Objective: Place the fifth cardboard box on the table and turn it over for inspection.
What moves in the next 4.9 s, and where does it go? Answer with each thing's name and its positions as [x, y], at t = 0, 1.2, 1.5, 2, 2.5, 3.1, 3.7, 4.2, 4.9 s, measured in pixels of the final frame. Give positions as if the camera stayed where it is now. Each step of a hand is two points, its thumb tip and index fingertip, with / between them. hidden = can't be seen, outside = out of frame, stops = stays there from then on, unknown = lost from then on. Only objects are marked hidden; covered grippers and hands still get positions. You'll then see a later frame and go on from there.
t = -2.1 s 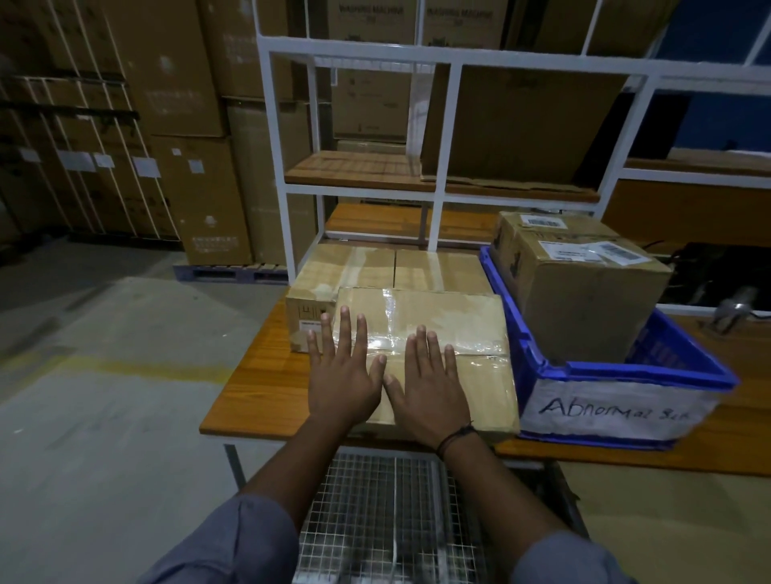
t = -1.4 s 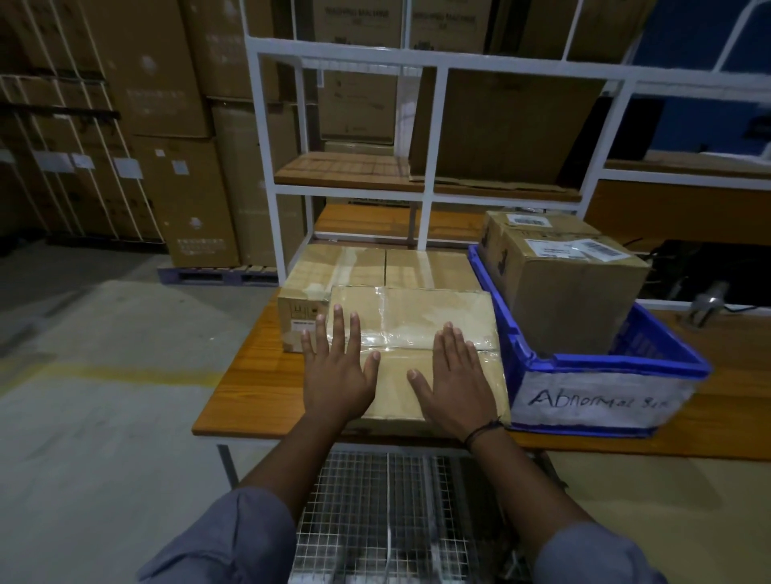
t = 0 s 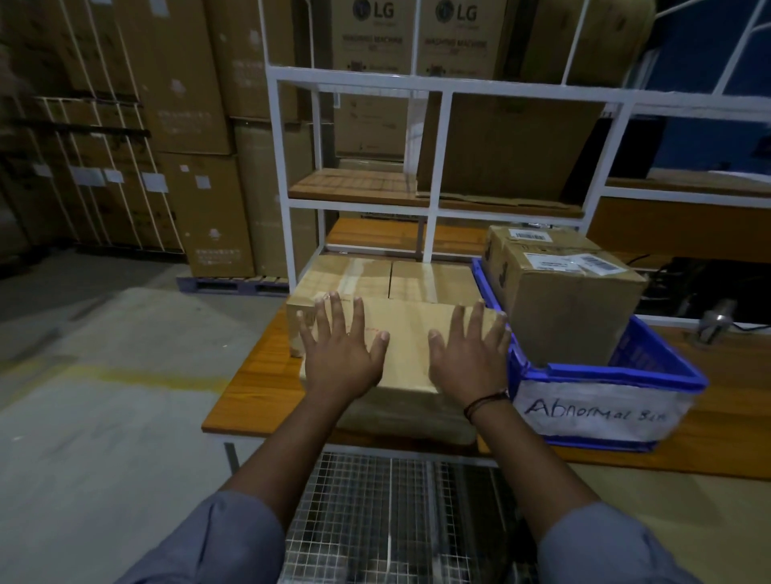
worn cardboard box with clear tape and barcode labels: [404, 361] [403, 357] [401, 362] [381, 346] [418, 344] [417, 336] [412, 336] [409, 334] [367, 325]
left hand: [384, 330]/[355, 294] [383, 324]/[355, 292] [375, 324]/[350, 293] [333, 317]/[309, 293] [390, 304]/[361, 277] [395, 301]/[373, 263] [397, 295]/[376, 260] [390, 292]/[372, 259] [315, 298]/[306, 285]
right hand: [437, 329]/[464, 304] [416, 339]/[444, 309] [449, 332]/[469, 307] [468, 350]/[478, 351] [462, 323]/[492, 297] [406, 328]/[425, 289] [416, 319]/[440, 284] [433, 309]/[452, 282] [440, 334]/[467, 329]

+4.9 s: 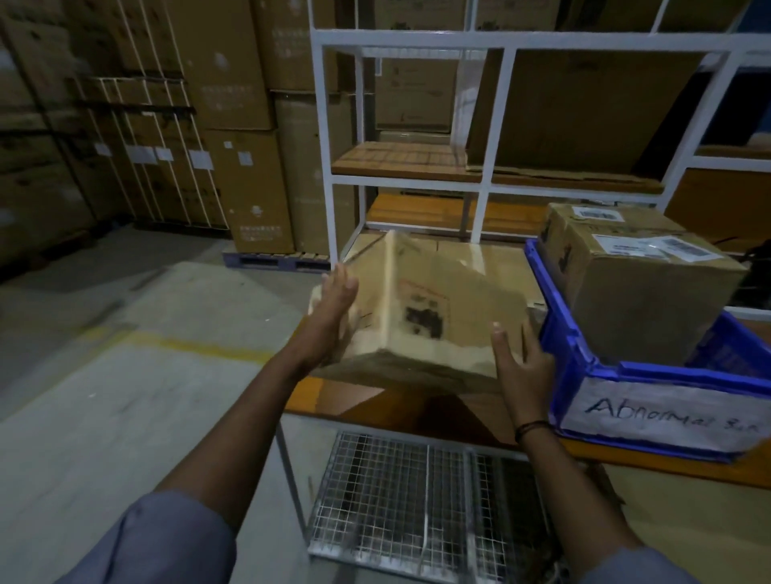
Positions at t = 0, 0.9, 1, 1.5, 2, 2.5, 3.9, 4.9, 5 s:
worn cardboard box with clear tape and barcode labels: [416, 313] [453, 344] [451, 344] [449, 339] [448, 340] [445, 337] [432, 327] [462, 328] [460, 328]
left hand: [362, 284]/[350, 269] [417, 331]/[412, 289] [416, 331]/[410, 289] [417, 323]/[409, 283] [416, 324]/[410, 283] [396, 322]/[393, 282] [380, 291]/[374, 261] [441, 306]/[424, 262] [441, 305]/[424, 262]
right hand: [496, 326]/[524, 320] [426, 350]/[444, 311] [423, 350]/[442, 311] [453, 346]/[479, 309] [485, 342]/[515, 310] [561, 331]/[531, 342] [461, 315]/[511, 282] [459, 327]/[478, 287] [464, 326]/[485, 287]

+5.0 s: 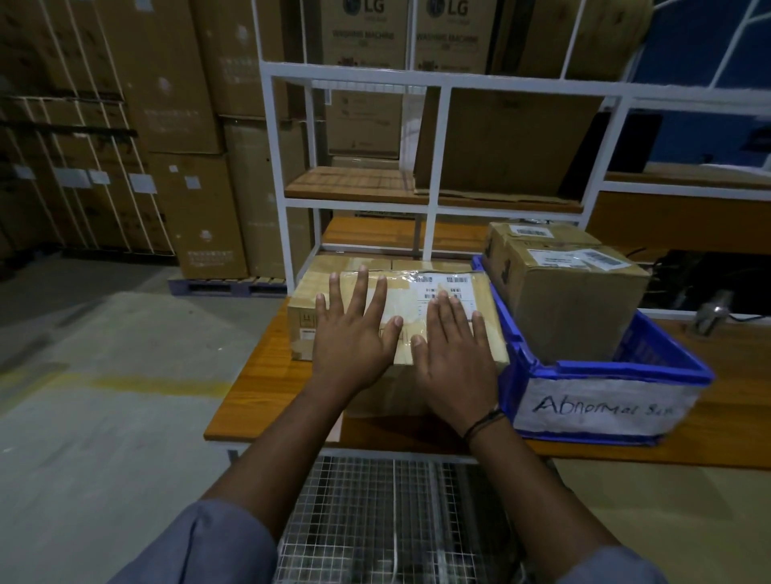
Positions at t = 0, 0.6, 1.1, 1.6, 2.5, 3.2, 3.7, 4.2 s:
worn cardboard box with clear tape and barcode labels: [416, 337] [393, 333] [362, 326] [406, 380] stops
left hand: [396, 316]/[379, 277] [365, 303]/[350, 270] [305, 299]/[291, 284] [336, 354]/[339, 390] [375, 368]/[367, 343] stops
right hand: [418, 335]/[436, 299] [464, 316]/[480, 291] [460, 357]/[459, 359] [454, 365]/[458, 343] [384, 369]/[392, 345] [399, 366]/[417, 344] [418, 370]/[433, 348] [427, 370]/[439, 346]

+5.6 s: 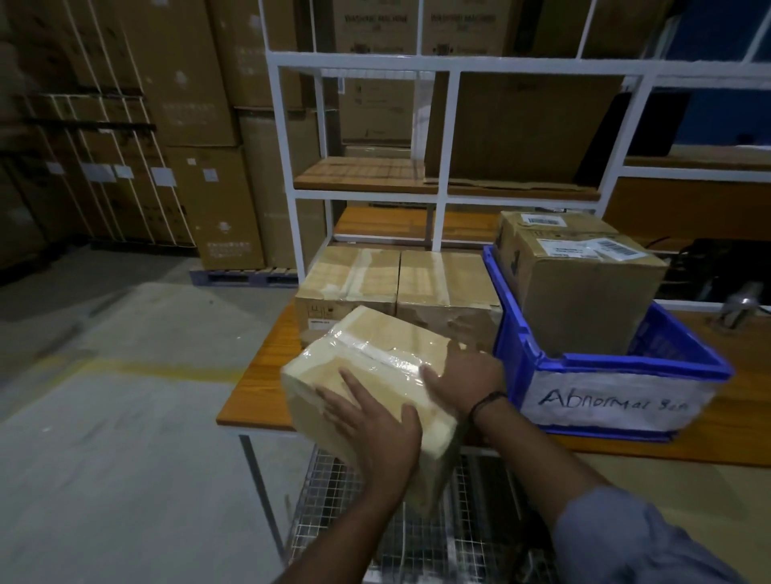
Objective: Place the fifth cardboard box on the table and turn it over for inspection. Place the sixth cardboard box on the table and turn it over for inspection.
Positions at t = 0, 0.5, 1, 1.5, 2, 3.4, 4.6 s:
worn cardboard box with clear tape and barcode labels: [379, 395] [372, 369] [434, 311] [447, 278] [446, 261] [441, 250] [441, 250]
left hand: [412, 400]/[337, 373] [385, 390]/[315, 362] [439, 322]/[390, 253] [406, 285]/[417, 260] [404, 259]/[419, 236] [418, 314]/[398, 268] outside
right hand: [419, 366]/[450, 344] [445, 358]/[445, 332] [474, 300]/[492, 282] [484, 290]/[489, 268] [484, 272]/[483, 245] [458, 310]/[473, 277] outside

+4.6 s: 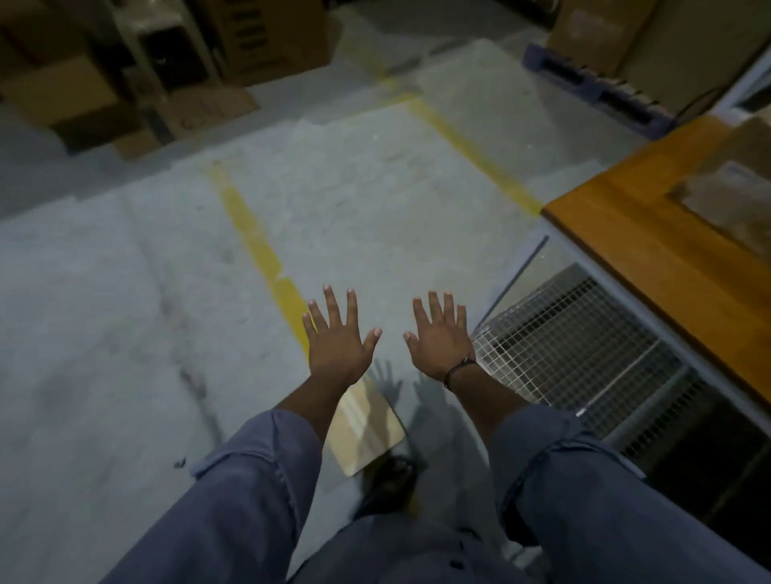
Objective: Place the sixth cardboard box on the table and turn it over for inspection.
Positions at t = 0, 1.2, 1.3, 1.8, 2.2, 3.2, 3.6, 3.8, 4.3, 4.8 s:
taped cardboard box with PICO logo and hazard marking: [361, 427] [361, 427] [361, 427] [344, 428] [350, 425] [372, 267] [552, 219] [668, 264] [760, 315] outside
left hand: [374, 329]/[342, 296] [332, 416]/[306, 407] [335, 419]/[312, 416] [347, 419]/[313, 422] [349, 418]/[315, 417] [373, 252]/[304, 234] [573, 198]/[471, 144] [700, 252]/[591, 181] outside/[735, 241] outside/[755, 230]
right hand: [405, 334]/[416, 300] [372, 411]/[376, 386] [373, 410]/[377, 386] [367, 419]/[378, 396] [360, 418]/[375, 395] [375, 258]/[415, 220] [578, 186]/[641, 146] [710, 229]/outside [757, 310]/outside outside

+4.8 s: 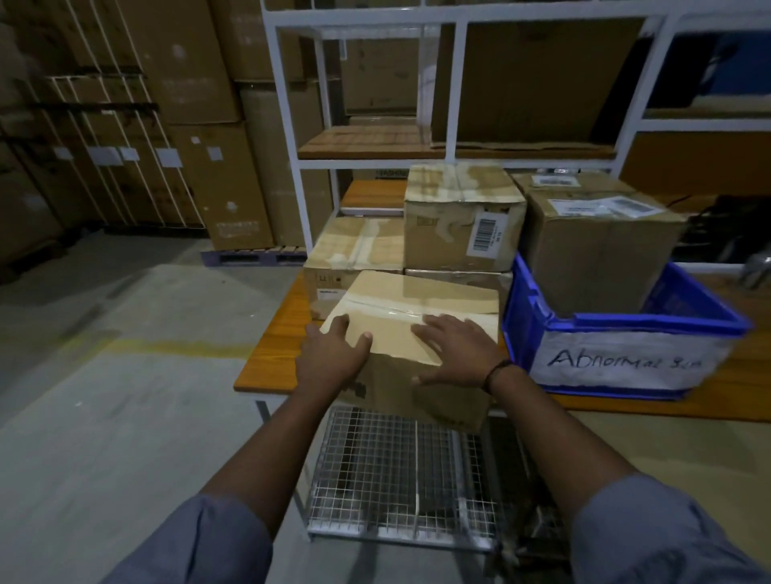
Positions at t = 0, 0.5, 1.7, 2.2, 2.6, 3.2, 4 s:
taped cardboard box with PICO logo and hazard marking: [412, 343] [430, 334] [430, 317] [434, 328] [433, 314] [432, 323] [425, 334]
left hand: [370, 333]/[346, 319] [370, 316]/[349, 306] [377, 288]/[347, 275] [380, 310]/[354, 269] [386, 342]/[355, 300] [374, 290]/[355, 258] [369, 283]/[338, 263]
right hand: [417, 374]/[421, 319] [458, 340]/[490, 309] [481, 288]/[504, 279] [481, 309]/[502, 276] [461, 352]/[494, 306] [486, 291]/[509, 272] [486, 285]/[503, 272]

